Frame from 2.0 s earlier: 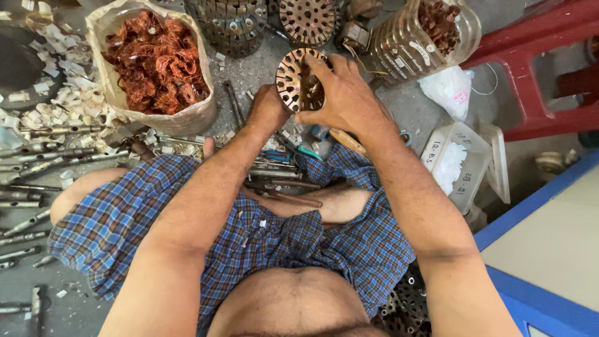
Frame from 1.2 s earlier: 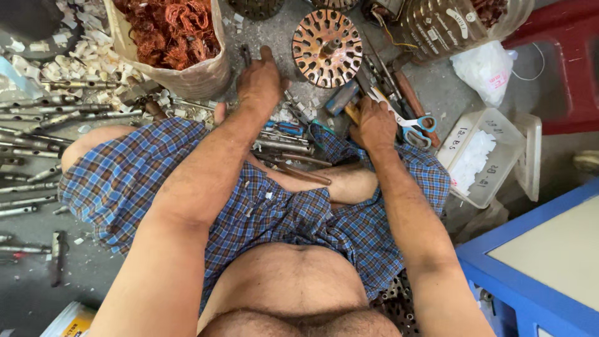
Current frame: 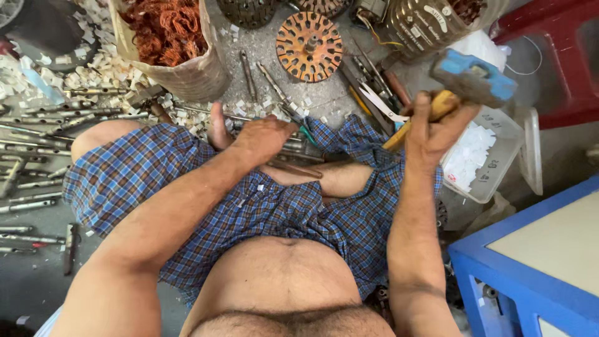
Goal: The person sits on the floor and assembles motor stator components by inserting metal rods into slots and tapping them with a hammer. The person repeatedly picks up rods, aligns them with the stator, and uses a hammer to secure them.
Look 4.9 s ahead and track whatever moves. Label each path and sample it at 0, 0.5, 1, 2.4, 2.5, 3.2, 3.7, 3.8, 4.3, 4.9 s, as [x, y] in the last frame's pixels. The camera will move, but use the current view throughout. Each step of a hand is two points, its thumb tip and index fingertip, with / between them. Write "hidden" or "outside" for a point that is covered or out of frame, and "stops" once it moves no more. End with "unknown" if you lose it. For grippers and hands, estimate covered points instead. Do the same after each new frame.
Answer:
round slotted copper-coloured stator: [309, 47] [309, 47] [309, 47] [309, 47] [309, 47] [323, 21] [340, 73] [341, 76] [335, 83] [309, 109]
blue-headed hammer with wooden handle: [446, 101] [495, 79] [553, 32] [364, 116] [361, 118] [380, 117] stops
long flat-headed steel punch: hidden outside outside [235, 16] [236, 29] [227, 48] stops
dark steel shaft rod: [311, 44] [311, 44] [311, 44] [311, 44] [311, 44] hidden hidden hidden [346, 77] [321, 109]
left hand: [283, 138]/[294, 129] [339, 24]/outside [343, 22]/outside [266, 57]/[250, 42] [259, 66]/[244, 50] [303, 75]/[302, 48] [312, 71]/[307, 49] [307, 70]/[305, 50] [313, 82]/[315, 89] [298, 103]/[296, 103]
right hand: [424, 91]/[467, 81] [458, 101]/[557, 58] [468, 73]/[569, 16] [368, 117]/[364, 103] [355, 127]/[359, 107] [305, 66]/outside [319, 94]/[369, 40] [320, 99]/[367, 47] [317, 107]/[340, 72] [316, 118]/[322, 96]

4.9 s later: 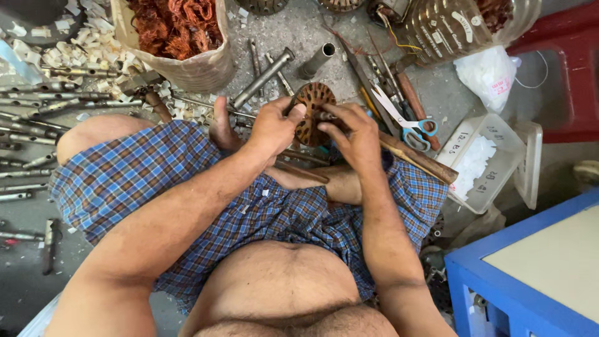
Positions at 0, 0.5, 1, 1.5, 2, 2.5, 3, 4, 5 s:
round slotted copper-coloured stator: [314, 113] [299, 111] [281, 103] [268, 86] [277, 89] [286, 99] [286, 99] [358, 13] [321, 17]
dark steel shaft rod: [328, 116] [324, 114] [318, 99] [312, 84] stops
shiny steel shaft rod: [280, 75] [280, 75] [280, 75] [303, 86] [327, 97] [285, 109] [282, 111] outside outside
left hand: [303, 106]/[299, 104] [285, 106]/[290, 104] [248, 89]/[260, 91] [228, 72]/[243, 73] [245, 78]/[255, 80] [257, 91]/[260, 89] [261, 94]/[262, 93] outside outside
right hand: [321, 125]/[331, 103] [333, 119]/[341, 108] [321, 99]/[320, 87] [292, 99]/[300, 86] [347, 114]/[360, 97] [287, 120]/[290, 103] [286, 122]/[286, 105] [327, 65]/outside [408, 14]/outside

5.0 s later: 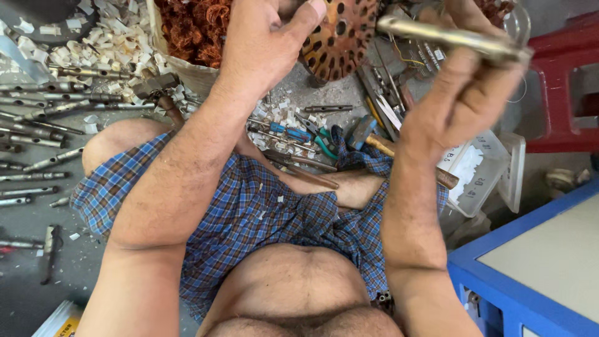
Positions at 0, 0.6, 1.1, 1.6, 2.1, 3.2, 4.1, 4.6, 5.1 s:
round slotted copper-coloured stator: [339, 34] outside outside [380, 55] [359, 47] [356, 35] [361, 60] stops
blue-headed hammer with wooden handle: [379, 144] [379, 144] [379, 144] [379, 144] [379, 144] [379, 144] [380, 141] [422, 135] outside
long flat-headed steel punch: [252, 65] [252, 65] [252, 65] [252, 65] [252, 65] [252, 65] [262, 43] [287, 13] outside
shiny steel shaft rod: [451, 38] [359, 77] [316, 96] stops
dull steel shaft rod: [270, 73] [270, 73] [295, 96] [444, 104] [450, 42] [370, 31] [364, 49] stops
left hand: [318, 8]/[316, 5] outside outside [343, 48]/[344, 44] [319, 49]/[318, 41] [322, 37]/[321, 32] [264, 69]/[260, 44] [280, 39]/[261, 28] [409, 20]/outside
right hand: [447, 52]/[465, 27] [260, 105]/[278, 93] [297, 105]/[305, 102] [438, 122]/[458, 113] [426, 73]/[452, 52] [356, 47]/[362, 29] [380, 151]/[384, 131] [396, 156]/[415, 123] [591, 137]/outside

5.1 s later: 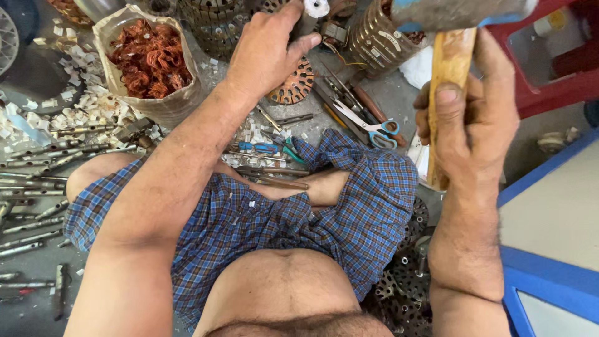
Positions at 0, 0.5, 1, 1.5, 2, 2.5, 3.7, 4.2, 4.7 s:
blue-headed hammer with wooden handle: [454, 56] [364, 26] [355, 29] [361, 16] [366, 12] [365, 23] [403, 78] [365, 167] [365, 163]
long flat-headed steel punch: [312, 15] [304, 24] [301, 28] [306, 29] [306, 23] [301, 29] [248, 13] [244, 65] [233, 69]
left hand: [317, 39]/[303, 8] [314, 44]/[303, 15] [313, 46]/[301, 21] [316, 47]/[305, 17] [312, 47]/[303, 16] [312, 47]/[302, 18] [269, 28]/[251, 17] [237, 86]/[235, 74] [239, 98]/[217, 52]
right hand: [446, 86]/[473, 40] [362, 59]/[388, 6] [365, 54]/outside [357, 58]/outside [363, 56]/outside [370, 54]/[387, 17] [395, 108]/[407, 75] [352, 175]/[354, 168] [353, 175]/[358, 161]

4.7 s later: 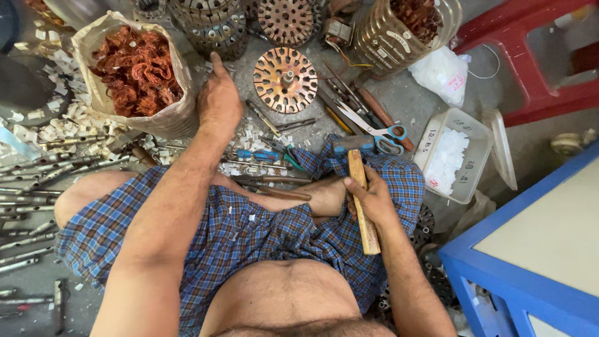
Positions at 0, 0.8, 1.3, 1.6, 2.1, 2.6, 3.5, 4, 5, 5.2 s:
round slotted copper-coloured stator: [285, 81] [287, 79] [260, 25] [232, 51] [224, 54] [222, 47] [256, 69] [266, 56] [262, 77] [267, 81]
blue-headed hammer with wooden handle: [357, 168] [354, 167] [349, 169] [344, 180] [339, 173] [339, 173] [345, 178] [349, 179] [389, 43] [314, 66]
long flat-headed steel punch: [223, 69] [186, 95] stops
dull steel shaft rod: [288, 76] [279, 59] [271, 46] [271, 72] [263, 49] [255, 33] [280, 58] [281, 37] [282, 66] [282, 74]
left hand: [230, 99]/[206, 52] [271, 101]/[285, 85] [245, 60]/[234, 34] [237, 75]/[229, 54] [226, 63]/[228, 54] [223, 52]/[228, 52] [254, 70]/[257, 68] [255, 57]/[260, 55] [284, 116]/[245, 38] [286, 118]/[252, 45]
right hand: [345, 179]/[351, 165] [342, 182]/[350, 163] [339, 182]/[347, 163] [335, 186]/[336, 174] [287, 127]/[296, 83] [262, 109]/[270, 82] [326, 174]/[334, 159] [333, 186]/[342, 167] [360, 71]/[410, 20] [318, 94]/[314, 39]

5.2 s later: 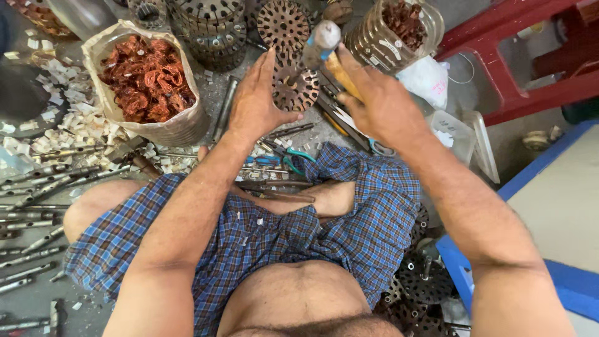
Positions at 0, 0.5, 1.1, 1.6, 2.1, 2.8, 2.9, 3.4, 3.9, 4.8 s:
round slotted copper-coloured stator: [293, 86] [288, 82] [290, 78] [293, 85] [291, 84] [276, 68] [256, 59] [251, 123] [259, 134] [264, 124]
blue-headed hammer with wooden handle: [341, 71] [343, 64] [456, 35] [387, 72] [319, 85] [360, 119] [357, 136] [373, 165] stops
dark steel shaft rod: [292, 130] [292, 130] [292, 130] [292, 130] [292, 130] [292, 130] [292, 130] [292, 130] [298, 133] [306, 129]
dull steel shaft rod: [296, 77] [294, 75] [296, 66] [294, 85] hidden hidden hidden [252, 123] hidden hidden
left hand: [300, 120]/[267, 48] [300, 118]/[266, 47] [295, 113]/[261, 47] [299, 114]/[268, 43] [300, 117]/[268, 42] [291, 84]/[258, 41] [269, 70]/[255, 46] [250, 123]/[253, 126] [266, 140]/[248, 138] [261, 125]/[250, 126]
right hand: [340, 97]/[341, 45] [344, 88]/[351, 31] [399, 53]/[420, 27] [376, 100]/[402, 56] [322, 109]/[325, 64] [354, 136]/[359, 103] [359, 154]/[356, 125] [315, 160]/[313, 149] [307, 142]/[312, 135] [300, 152]/[295, 142]

